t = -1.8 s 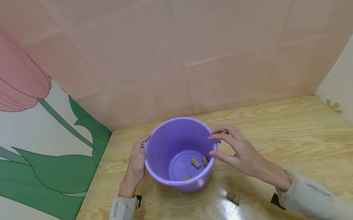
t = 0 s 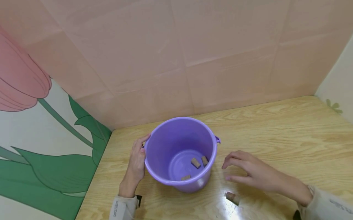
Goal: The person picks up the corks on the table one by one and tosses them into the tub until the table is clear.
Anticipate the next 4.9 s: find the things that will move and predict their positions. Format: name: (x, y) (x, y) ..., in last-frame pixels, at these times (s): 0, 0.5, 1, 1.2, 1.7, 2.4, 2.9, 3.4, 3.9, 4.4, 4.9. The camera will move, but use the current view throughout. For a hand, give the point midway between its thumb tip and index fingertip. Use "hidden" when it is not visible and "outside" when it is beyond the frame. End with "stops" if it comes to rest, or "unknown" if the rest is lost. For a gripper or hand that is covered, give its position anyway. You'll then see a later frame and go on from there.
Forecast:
tan cork: (233, 198) (233, 198) (232, 201) (232, 202) (231, 202) (230, 196) (230, 166) (232, 139) (228, 135) (217, 141) (208, 146)
right hand: (231, 175) (234, 188) (238, 201) (239, 203) (236, 206) (235, 197) (236, 169) (240, 141) (233, 137) (222, 143) (212, 148)

